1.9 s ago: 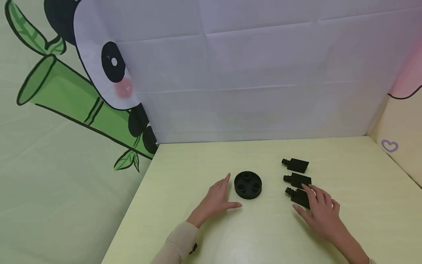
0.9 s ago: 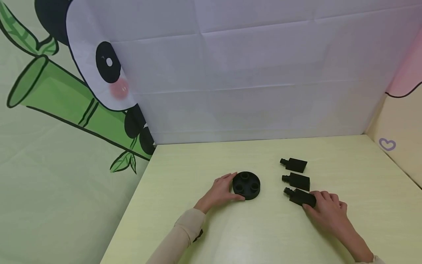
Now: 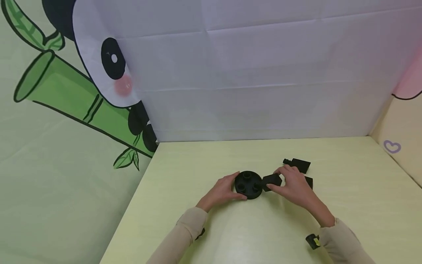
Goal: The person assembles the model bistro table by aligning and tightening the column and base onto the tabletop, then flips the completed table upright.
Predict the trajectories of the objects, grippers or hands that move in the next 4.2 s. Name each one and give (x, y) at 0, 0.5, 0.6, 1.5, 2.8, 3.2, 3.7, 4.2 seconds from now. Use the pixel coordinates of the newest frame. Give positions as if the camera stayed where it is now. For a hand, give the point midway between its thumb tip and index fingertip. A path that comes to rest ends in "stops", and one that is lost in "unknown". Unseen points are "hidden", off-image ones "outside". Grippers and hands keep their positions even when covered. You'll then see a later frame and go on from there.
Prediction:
black table leg with threaded tip: (271, 182) (261, 176) (259, 175) (256, 173) (262, 179) (261, 180) (259, 182) (257, 181)
right hand: (265, 181) (252, 175) (250, 174) (248, 172) (257, 179) (257, 183) (251, 181) (253, 180)

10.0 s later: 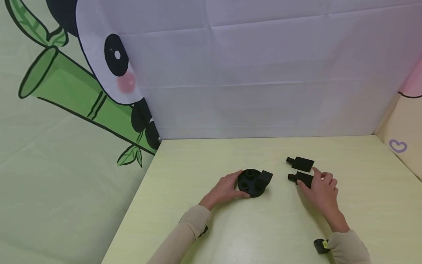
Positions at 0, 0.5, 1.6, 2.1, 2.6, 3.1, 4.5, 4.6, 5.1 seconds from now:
black table leg with threaded tip: (302, 179) (301, 178) (257, 164) (254, 164) (254, 165) (251, 167) (247, 166) stops
right hand: (299, 175) (302, 181) (251, 162) (247, 163) (247, 163) (246, 167) (241, 164) stops

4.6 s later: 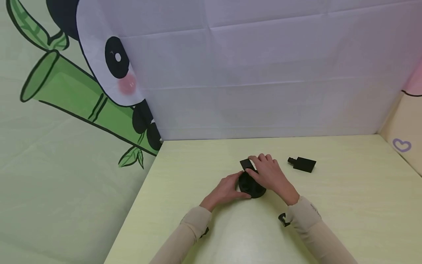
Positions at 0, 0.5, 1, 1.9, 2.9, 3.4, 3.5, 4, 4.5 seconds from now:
right hand: (242, 164) (244, 162) (244, 163) (249, 160) (249, 164) (252, 168) (251, 168) (248, 166) (247, 171)

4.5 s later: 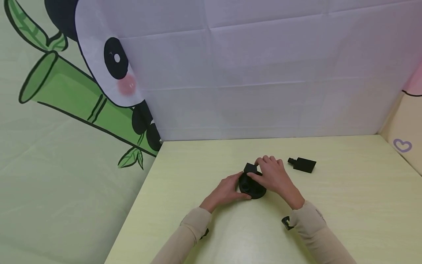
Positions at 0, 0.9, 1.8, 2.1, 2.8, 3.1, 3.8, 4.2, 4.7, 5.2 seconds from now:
black table leg with threaded tip: (303, 164) (303, 164) (303, 164) (303, 164) (303, 164) (303, 164) (303, 164) (300, 168) (302, 168) (278, 158)
right hand: (247, 171) (241, 166) (243, 164) (245, 165) (244, 161) (245, 161) (264, 157) (297, 166) (301, 170) (274, 157)

